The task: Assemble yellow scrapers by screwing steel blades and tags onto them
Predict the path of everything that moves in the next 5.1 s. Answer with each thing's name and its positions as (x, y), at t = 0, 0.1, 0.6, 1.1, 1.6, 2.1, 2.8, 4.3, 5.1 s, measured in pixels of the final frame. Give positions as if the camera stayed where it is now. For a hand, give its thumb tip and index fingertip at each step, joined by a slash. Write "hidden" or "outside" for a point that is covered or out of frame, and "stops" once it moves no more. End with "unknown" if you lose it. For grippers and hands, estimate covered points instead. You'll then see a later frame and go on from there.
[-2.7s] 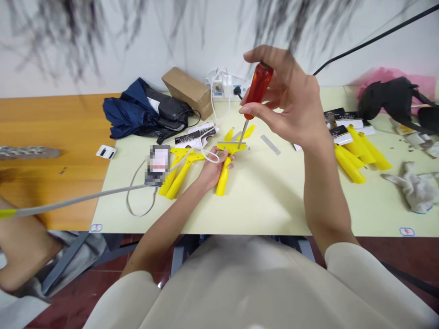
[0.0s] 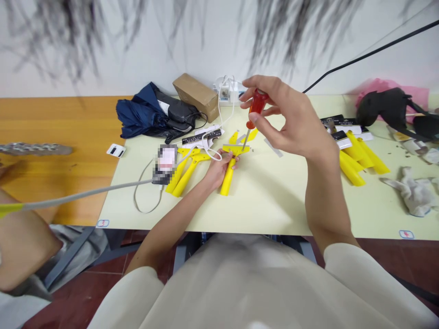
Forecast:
red-handled screwdriver: (254, 113) (255, 113) (256, 115) (259, 115) (258, 116) (261, 116) (262, 117) (259, 119) (288, 116)
right hand: (250, 121)/(240, 87) (250, 122)/(241, 86) (247, 126)/(241, 92) (249, 124)/(242, 93) (251, 123)/(242, 94) (256, 121)/(242, 94) (254, 126)/(252, 105) (256, 132)/(250, 106) (271, 131)/(269, 103)

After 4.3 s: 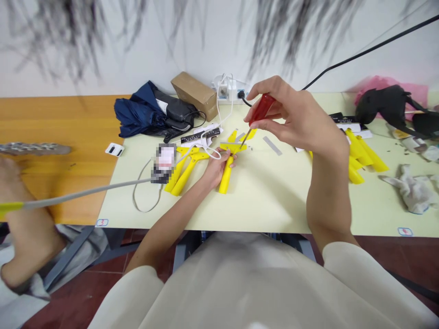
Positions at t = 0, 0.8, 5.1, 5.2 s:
red-handled screwdriver: (257, 116) (285, 112) hidden hidden
yellow scraper with blade: (228, 168) (231, 168) (246, 184) (246, 184)
left hand: (234, 152)/(224, 152) (236, 150)/(229, 150) (205, 142)/(201, 138) (205, 138)/(200, 135)
right hand: (254, 129)/(248, 103) (268, 128)/(266, 98) unknown

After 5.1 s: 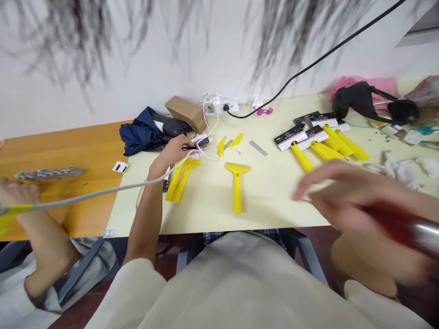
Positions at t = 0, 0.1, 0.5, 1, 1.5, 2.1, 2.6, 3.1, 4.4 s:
red-handled screwdriver: hidden hidden (241, 160) (240, 156) (242, 135) (238, 116) (241, 110) (241, 111) (251, 118)
yellow scraper with blade: (237, 186) (237, 186) (238, 185) (240, 188) (234, 166) (213, 144) (213, 139) (213, 138) (232, 156)
black and white card sleeve: (195, 146) (195, 145) (192, 165) (212, 163) (210, 164) (212, 165) (214, 157) (212, 155) (231, 172)
left hand: (196, 151)/(193, 147) (195, 147)/(191, 146) (194, 149)/(192, 149) (208, 146)/(219, 150) (216, 152)/(214, 150) (213, 151)/(216, 151) (206, 152)/(208, 146) (206, 151)/(210, 150) (227, 176)/(229, 170)

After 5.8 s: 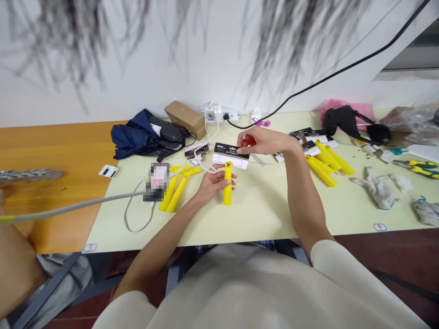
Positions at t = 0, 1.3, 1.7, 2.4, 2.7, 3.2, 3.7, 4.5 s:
red-handled screwdriver: (250, 140) (252, 144) (299, 158) (339, 195) (319, 199) (299, 161) (299, 166) (236, 211)
yellow scraper with blade: (228, 177) (237, 181) (263, 185) (301, 182) (314, 207) (300, 173) (287, 174) (293, 168)
black and white card sleeve: (231, 156) (238, 159) (266, 161) (300, 169) (314, 179) (289, 152) (285, 152) (287, 149)
left hand: (232, 182)/(226, 169) (234, 187)/(233, 173) (259, 183)/(257, 170) (291, 174)/(296, 170) (304, 193)/(301, 188) (297, 165)/(293, 163) (290, 170)/(281, 173) (178, 196)/(181, 186)
right hand: (239, 153)/(243, 151) (239, 157)/(256, 154) (288, 161)/(280, 153) (332, 194)/(325, 186) (312, 196)/(307, 178) (294, 161)/(292, 156) (297, 167)/(297, 166) (222, 243)/(229, 225)

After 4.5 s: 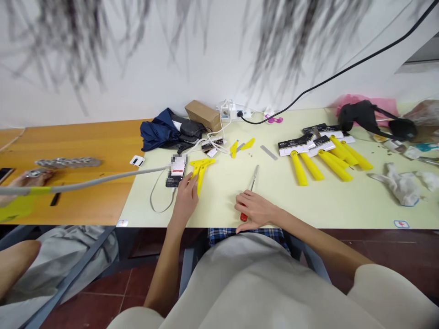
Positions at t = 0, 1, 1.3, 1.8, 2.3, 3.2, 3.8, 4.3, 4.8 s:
red-handled screwdriver: (248, 201) (252, 192) stops
yellow scraper handle: (194, 174) (238, 170) (236, 170) (235, 170) (235, 169) (231, 172) stops
small yellow clamp plate: (248, 144) (248, 145) (247, 146) (245, 141) (234, 139) (229, 151) (232, 154) stops
left hand: (196, 184)/(198, 175) (243, 159)/(245, 159) (243, 159)/(240, 159) (241, 159)/(239, 158) (239, 156)/(238, 156) (234, 153)/(234, 154) (235, 154)/(236, 156) stops
right hand: (235, 228)/(241, 213) (256, 144)/(255, 142) (250, 149)/(248, 145) (248, 138)/(238, 135) (239, 137)/(232, 129) (240, 149)/(238, 151) (242, 152)/(244, 152) (240, 152)/(240, 152) (266, 151)/(268, 144)

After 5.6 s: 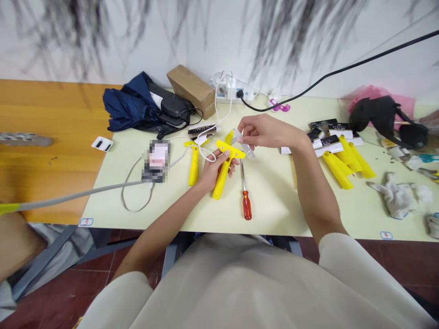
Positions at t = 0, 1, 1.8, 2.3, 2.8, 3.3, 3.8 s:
small yellow clamp plate: (230, 150) (233, 153) (235, 155) stops
right hand: (239, 144)/(241, 137) (237, 144)/(238, 139) (231, 149)/(236, 147) (233, 150)/(242, 151) (233, 153)/(242, 153) (231, 152)/(232, 151) (232, 152)/(232, 152)

